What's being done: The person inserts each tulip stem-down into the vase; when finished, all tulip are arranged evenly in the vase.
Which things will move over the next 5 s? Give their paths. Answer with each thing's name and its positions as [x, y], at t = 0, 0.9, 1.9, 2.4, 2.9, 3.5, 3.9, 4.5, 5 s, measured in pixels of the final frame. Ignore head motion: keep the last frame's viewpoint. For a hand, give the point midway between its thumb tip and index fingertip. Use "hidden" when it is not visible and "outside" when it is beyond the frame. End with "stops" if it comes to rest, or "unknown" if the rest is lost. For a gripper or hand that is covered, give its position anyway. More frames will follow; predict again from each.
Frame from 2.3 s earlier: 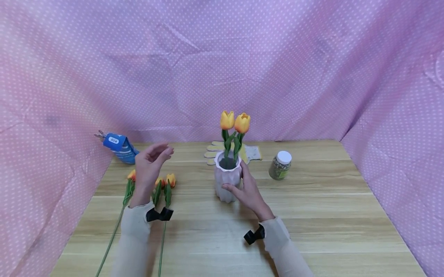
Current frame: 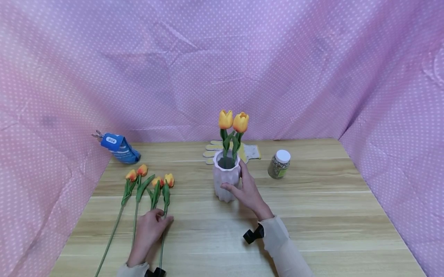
yellow-orange artificial tulip: [166, 206] [168, 206] [168, 202] [164, 200] [159, 200] [156, 198] [153, 196] [145, 190] [140, 184]
left hand: [164, 220] [165, 225] [167, 213] [167, 209] [165, 207] [162, 204] [156, 201] [149, 192] [144, 187]

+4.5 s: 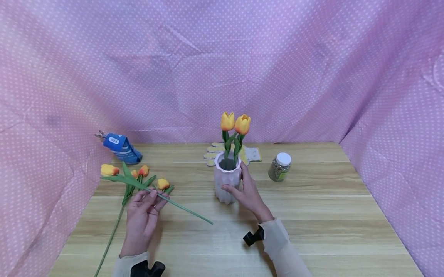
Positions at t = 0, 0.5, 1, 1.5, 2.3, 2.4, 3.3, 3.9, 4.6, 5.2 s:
yellow-orange artificial tulip: [147, 189] [142, 184] [139, 175] [141, 164] [148, 147] [150, 145] [176, 145] [196, 152] [198, 153] [208, 157]
left hand: [150, 192] [146, 186] [143, 177] [147, 166] [155, 147] [157, 146] [187, 148] [206, 156] [200, 156] [211, 160]

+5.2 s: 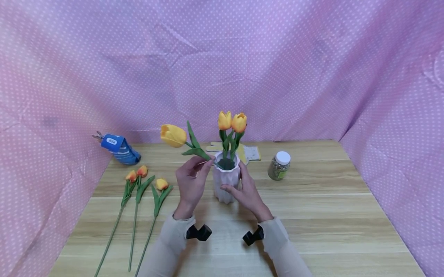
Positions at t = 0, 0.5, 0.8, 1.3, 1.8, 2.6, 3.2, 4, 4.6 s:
yellow-orange artificial tulip: [206, 157] [221, 165] stops
left hand: [209, 160] [210, 166] [208, 164] [211, 161] [203, 164] [148, 176] [144, 197] [152, 218] [152, 225]

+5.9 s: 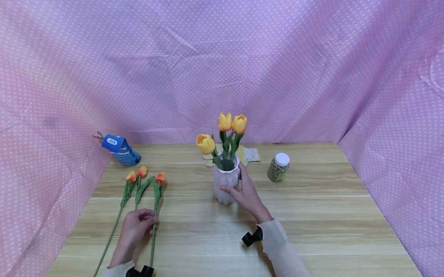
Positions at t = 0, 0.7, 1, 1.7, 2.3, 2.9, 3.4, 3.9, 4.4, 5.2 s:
yellow-orange artificial tulip: [156, 207] [157, 205] [156, 203] [150, 199] [146, 192] [143, 182] [141, 172] [141, 164] [146, 153] [153, 146]
left hand: [152, 219] [156, 215] [157, 213] [152, 207] [149, 197] [147, 187] [149, 177] [149, 170] [156, 159] [160, 148]

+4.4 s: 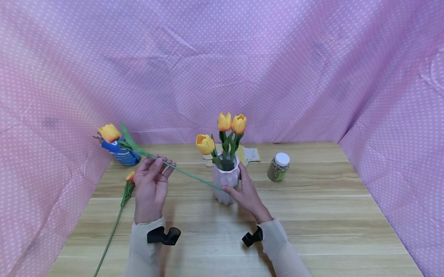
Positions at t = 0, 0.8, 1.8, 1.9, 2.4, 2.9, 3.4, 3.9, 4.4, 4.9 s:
yellow-orange artificial tulip: [145, 154] [152, 147] [164, 141] [167, 141] [181, 146] [191, 150] [200, 153] [210, 158] [216, 164] [216, 164]
left hand: [155, 159] [160, 148] [175, 144] [178, 144] [190, 148] [199, 152] [207, 156] [211, 160] [203, 161] [186, 160]

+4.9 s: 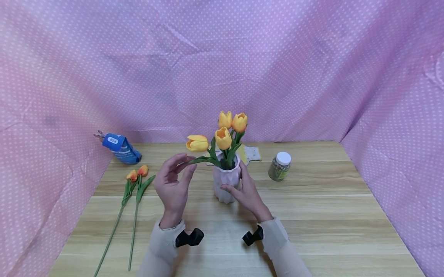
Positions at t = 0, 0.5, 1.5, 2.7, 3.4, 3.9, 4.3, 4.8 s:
left hand: [187, 159] [196, 160] [175, 164] [116, 185] [127, 201] [134, 207] stops

